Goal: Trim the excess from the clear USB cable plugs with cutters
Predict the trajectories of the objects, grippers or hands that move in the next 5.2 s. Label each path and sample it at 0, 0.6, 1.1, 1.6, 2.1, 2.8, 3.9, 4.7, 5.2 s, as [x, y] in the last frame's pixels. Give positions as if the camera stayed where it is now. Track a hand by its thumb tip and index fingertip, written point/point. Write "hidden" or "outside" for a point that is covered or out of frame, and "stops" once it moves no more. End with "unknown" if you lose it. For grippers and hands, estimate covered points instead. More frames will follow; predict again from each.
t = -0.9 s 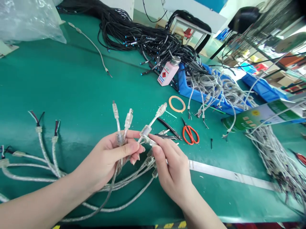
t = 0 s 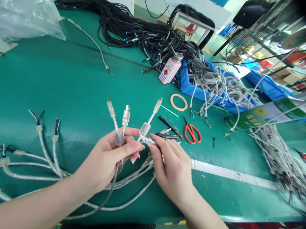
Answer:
clear USB cable: [145, 129] [143, 128] [141, 129] [143, 130] [144, 130] [156, 143] hidden hidden hidden
clear USB cable: [123, 134] [122, 133] [123, 133] [124, 133] [125, 133] [132, 140] [157, 152] [160, 149] [153, 143]
clear USB cable: [119, 137] [117, 137] [119, 138] [119, 140] [119, 139] [127, 147] [142, 157] [137, 155] [135, 150]
silver craft knife: [151, 142] [151, 142] [156, 139] [150, 145] [151, 143] [170, 136] [175, 141] [184, 135] [171, 139]
left hand: [140, 141]/[139, 134] [138, 139]/[138, 134] [141, 143]/[137, 134] [141, 144]/[138, 136] [142, 144]/[139, 138] [151, 155]/[150, 148] [157, 165]/[158, 167] [152, 166]/[153, 165] [150, 156]/[149, 164]
right hand: [152, 146]/[150, 137] [153, 148]/[149, 136] [156, 146]/[151, 137] [151, 150]/[146, 139] [152, 148]/[149, 137] [164, 142]/[155, 138] [159, 143]/[159, 150] [173, 130]/[170, 144] [171, 141]/[159, 137]

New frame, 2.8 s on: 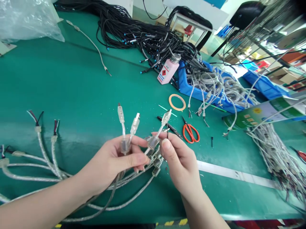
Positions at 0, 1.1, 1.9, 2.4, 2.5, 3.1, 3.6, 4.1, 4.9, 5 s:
clear USB cable: [130, 140] [155, 151] [158, 148] [150, 142] [147, 137] [145, 134] [143, 132] [143, 133] [142, 132] [140, 132]
clear USB cable: [125, 146] [140, 156] [135, 155] [133, 150] [130, 147] [130, 143] [128, 142] [129, 144] [126, 143] [126, 143]
silver craft knife: [167, 135] [172, 140] [181, 134] [169, 139] [158, 145] [151, 147] [150, 144] [155, 139] [154, 142] [155, 143]
left hand: [149, 154]/[148, 147] [155, 164]/[156, 166] [150, 165]/[151, 164] [148, 155]/[147, 163] [145, 149]/[146, 159] [142, 144]/[141, 158] [143, 141]/[141, 158] [144, 142]/[142, 160] [143, 143]/[137, 158] [144, 145]/[135, 158]
right hand: [161, 141]/[153, 137] [157, 142]/[157, 150] [170, 129]/[168, 143] [168, 140]/[156, 137] [159, 150]/[149, 142] [151, 152]/[150, 138] [149, 149]/[148, 140] [155, 145]/[151, 136] [154, 147]/[151, 136] [156, 149]/[152, 135]

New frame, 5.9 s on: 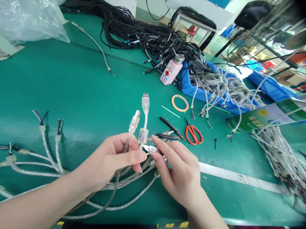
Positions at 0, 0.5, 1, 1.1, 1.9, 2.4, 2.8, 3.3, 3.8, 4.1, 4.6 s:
clear USB cable: [143, 135] [143, 135] [144, 136] [145, 137] [159, 146] [157, 152] [147, 139] stops
clear USB cable: [127, 144] [127, 144] [127, 144] [129, 146] [136, 150] [136, 151] [131, 145] [130, 144] [130, 143] [131, 143] [129, 141]
silver craft knife: [153, 149] [153, 146] [153, 146] [158, 145] [177, 144] [183, 142] [181, 125] [180, 121] [188, 134] stops
black-handled cutters: [171, 130] [171, 130] [171, 130] [171, 130] [171, 130] [171, 130] [171, 130] [171, 130] [171, 132] [173, 128] [190, 133]
left hand: [147, 152]/[137, 154] [148, 151]/[136, 156] [147, 150]/[136, 156] [148, 151]/[137, 156] [156, 156]/[149, 161] [156, 157]/[152, 154] [147, 145]/[147, 146] [149, 146]/[144, 150] [149, 147]/[144, 146] [151, 146]/[144, 145] [150, 146]/[144, 142]
right hand: [153, 152]/[152, 137] [153, 152]/[153, 137] [153, 150]/[153, 137] [157, 149]/[156, 136] [157, 149]/[150, 151] [162, 141]/[152, 146] [180, 126]/[180, 121] [167, 131]/[163, 129] [167, 136]/[166, 135] [172, 132]/[170, 133] [183, 133]/[171, 129]

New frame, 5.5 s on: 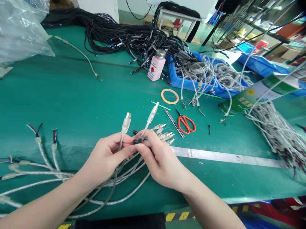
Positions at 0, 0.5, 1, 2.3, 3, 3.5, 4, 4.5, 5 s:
clear USB cable: [141, 138] [143, 143] [139, 136] [140, 139] [138, 138] [139, 138] [145, 144] [139, 139] [142, 143]
clear USB cable: [120, 144] [125, 149] [121, 145] [123, 142] [120, 143] [121, 143] [132, 147] [120, 145] [125, 147]
black-handled cutters: [137, 137] [145, 134] [138, 136] hidden [125, 140] [128, 138] hidden [138, 138] hidden
left hand: [138, 148]/[137, 147] [141, 151]/[139, 151] [138, 147]/[136, 150] [139, 142]/[138, 145] [137, 144]/[138, 144] [139, 147]/[139, 145] [144, 148]/[143, 158] [139, 147]/[136, 144] [140, 149]/[139, 149]
right hand: [139, 144]/[137, 142] [144, 137]/[143, 146] [139, 143]/[138, 145] [150, 135]/[139, 125] [141, 145]/[133, 131] [141, 145]/[135, 136] [151, 127]/[152, 135] [147, 136]/[136, 130] [148, 138]/[139, 141]

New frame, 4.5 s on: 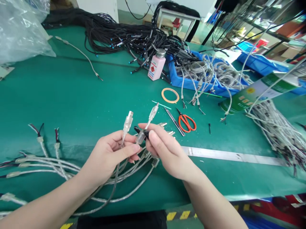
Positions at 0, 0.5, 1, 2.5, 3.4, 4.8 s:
clear USB cable: [122, 142] [128, 144] [129, 142] [148, 141] [143, 132] [148, 139]
black-handled cutters: [143, 132] [144, 131] [147, 127] [163, 128] [142, 132] [157, 126]
left hand: [141, 144]/[138, 142] [142, 147]/[141, 147] [140, 143]/[144, 144] [140, 156]/[145, 144] [140, 138]/[139, 139] [146, 144]/[147, 159]
right hand: [149, 134]/[138, 128] [150, 135]/[141, 139] [152, 129]/[146, 133] [163, 120]/[160, 127] [147, 137]/[140, 124] [154, 123]/[150, 130]

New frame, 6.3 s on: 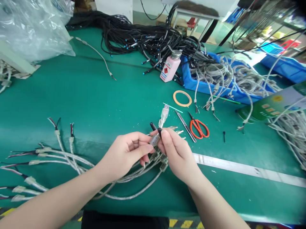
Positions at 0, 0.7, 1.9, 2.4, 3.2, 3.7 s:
clear USB cable: [155, 140] [158, 145] [161, 146] [152, 138] [146, 129] [144, 128]
black-handled cutters: [157, 130] [167, 132] [171, 132] [156, 133] [197, 120] [191, 116]
left hand: [154, 147]/[154, 144] [159, 149]/[160, 146] [161, 158]/[162, 168] [152, 144]/[151, 156] [146, 139]/[146, 136] [147, 141]/[147, 135]
right hand: [162, 131]/[152, 138] [164, 130]/[160, 137] [164, 131]/[166, 142] [158, 138]/[150, 132] [187, 118]/[186, 119] [189, 116]/[187, 121]

